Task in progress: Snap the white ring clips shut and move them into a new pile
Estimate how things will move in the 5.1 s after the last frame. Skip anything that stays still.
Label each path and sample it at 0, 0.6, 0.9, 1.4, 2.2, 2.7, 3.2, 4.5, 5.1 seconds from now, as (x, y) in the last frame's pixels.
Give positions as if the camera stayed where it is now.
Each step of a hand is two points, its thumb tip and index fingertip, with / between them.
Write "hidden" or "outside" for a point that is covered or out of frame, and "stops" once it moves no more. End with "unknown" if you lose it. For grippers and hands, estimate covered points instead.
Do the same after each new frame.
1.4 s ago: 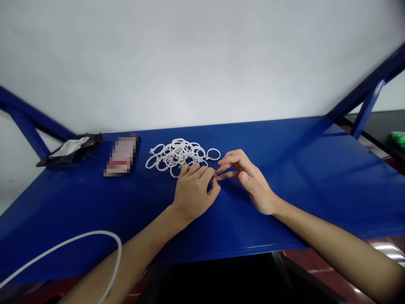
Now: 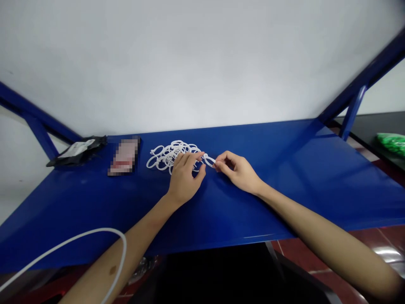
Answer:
white ring clip: (209, 161) (211, 167) (210, 168) (211, 175) (243, 150) (246, 152) stops
white ring clip: hidden hidden hidden hidden hidden (208, 177) (215, 171) (242, 153) (240, 155)
white ring clip: hidden hidden hidden hidden hidden (205, 151) (205, 151) (205, 151) (215, 158)
left hand: (202, 164)/(205, 154) (208, 165)/(207, 163) (208, 167)/(207, 166) (210, 172)/(210, 174) (188, 153)/(187, 154) (207, 167)/(210, 169) (207, 166)/(210, 162) (199, 161)/(196, 153) (200, 162)/(201, 155)
right hand: (216, 162)/(216, 165) (216, 161)/(216, 165) (215, 164)/(215, 167) (214, 173)/(216, 177) (237, 147)/(237, 141) (212, 171)/(210, 171) (214, 165)/(213, 166) (241, 147)/(240, 146) (215, 163)/(216, 165)

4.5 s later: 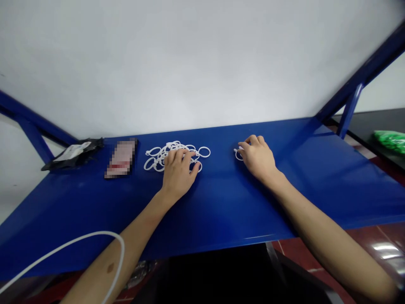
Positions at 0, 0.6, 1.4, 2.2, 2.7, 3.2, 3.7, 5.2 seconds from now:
white ring clip: (204, 152) (213, 159) (212, 180) (235, 154) (232, 152) stops
white ring clip: hidden hidden hidden hidden (197, 155) (197, 155) (197, 155) (213, 169)
left hand: (197, 162)/(195, 154) (199, 163)/(200, 156) (210, 174)/(205, 171) (198, 173)/(195, 173) (202, 171)/(210, 177) (207, 171)/(202, 162) (206, 168)/(202, 166) (208, 168)/(209, 171)
right hand: (240, 147)/(239, 146) (214, 164)/(215, 166) (212, 172)/(211, 176) (236, 150)/(235, 148) (213, 168)/(208, 165) (211, 172)/(210, 174) (212, 169)/(212, 173) (216, 174)/(213, 170)

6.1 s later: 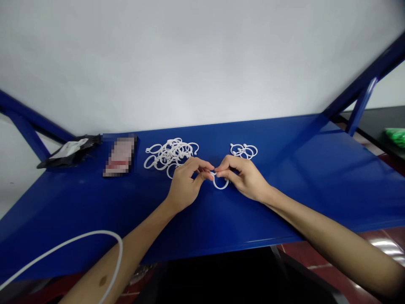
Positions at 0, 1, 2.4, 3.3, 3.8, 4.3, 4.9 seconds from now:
white ring clip: (220, 181) (218, 179) (237, 153) hidden hidden hidden hidden
white ring clip: hidden hidden (196, 161) (213, 165) (217, 176) (216, 171) (234, 153)
left hand: (215, 170)/(212, 171) (212, 170)/(211, 171) (193, 160)/(195, 162) (207, 165)/(207, 164) (212, 169)/(208, 166) (206, 165)/(200, 157) (199, 162)/(199, 163)
right hand: (217, 171)/(218, 176) (215, 172)/(216, 173) (234, 149)/(236, 150) (220, 161)/(215, 157) (216, 169)/(215, 170) (218, 166)/(215, 169) (231, 150)/(229, 144)

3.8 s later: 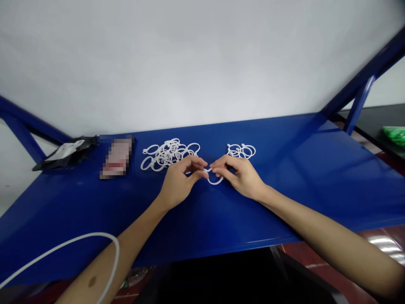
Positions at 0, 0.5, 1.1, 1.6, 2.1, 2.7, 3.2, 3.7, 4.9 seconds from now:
white ring clip: (215, 177) (214, 172) (232, 153) hidden hidden hidden hidden hidden hidden
white ring clip: hidden hidden (195, 160) (212, 169) (215, 183) (233, 153) hidden hidden hidden
white ring clip: hidden hidden hidden hidden hidden (190, 163) (205, 164) (210, 158) (213, 181)
left hand: (209, 169)/(205, 166) (204, 166)/(198, 158) (197, 163)/(197, 164) (207, 168)/(206, 160) (206, 172)/(207, 169) (196, 165)/(194, 167) (200, 160)/(199, 162) (195, 160)/(199, 153) (210, 172)/(205, 174)
right hand: (213, 169)/(212, 170) (215, 167)/(213, 169) (229, 150)/(227, 144) (215, 167)/(213, 162) (214, 175)/(213, 179) (231, 149)/(231, 149) (213, 171)/(208, 161) (215, 166)/(214, 166) (214, 172)/(214, 176)

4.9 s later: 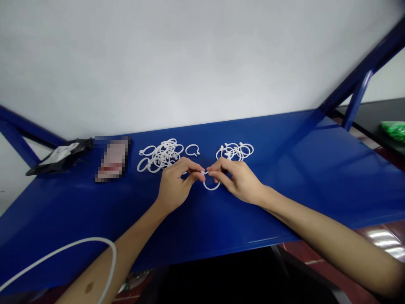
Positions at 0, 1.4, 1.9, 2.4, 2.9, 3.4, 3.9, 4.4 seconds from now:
white ring clip: (211, 181) (231, 152) hidden hidden hidden hidden hidden hidden
white ring clip: (192, 150) (200, 160) (209, 167) (213, 169) (213, 177) (213, 176) (229, 152) hidden
white ring clip: hidden hidden hidden hidden hidden hidden (192, 167) (206, 164)
left hand: (207, 172)/(203, 174) (200, 164)/(205, 160) (200, 168)/(203, 159) (209, 169)/(208, 168) (206, 169)/(199, 161) (205, 168)/(200, 160) (193, 164)/(195, 157) (198, 168)/(201, 162)
right hand: (212, 172)/(213, 176) (230, 147)/(226, 140) (211, 170)/(208, 169) (215, 162)/(209, 158) (212, 168)/(208, 170) (214, 169)/(209, 171) (228, 149)/(222, 144) (215, 163)/(206, 157)

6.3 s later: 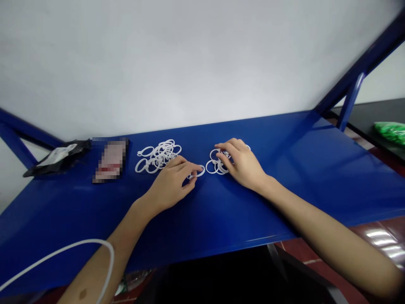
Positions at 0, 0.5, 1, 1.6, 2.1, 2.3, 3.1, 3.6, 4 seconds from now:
white ring clip: (197, 171) (207, 173) (205, 172) (205, 184) (227, 151) hidden hidden hidden hidden
white ring clip: hidden hidden hidden hidden hidden (171, 164) (204, 172) (207, 186) (207, 183)
left hand: (194, 176)/(202, 172) (194, 172)/(207, 179) (200, 169)/(195, 157) (203, 172)/(199, 166) (168, 164)/(172, 159) (167, 168)/(175, 161) (196, 171)/(198, 163) (208, 179)/(201, 172) (201, 171)/(198, 170)
right hand: (218, 154)/(214, 147) (209, 167)/(206, 165) (209, 166)/(205, 163) (207, 178)/(206, 182) (226, 146)/(223, 145) (224, 148)/(222, 145) (209, 171)/(202, 166) (208, 177)/(204, 181) (209, 175)/(204, 177)

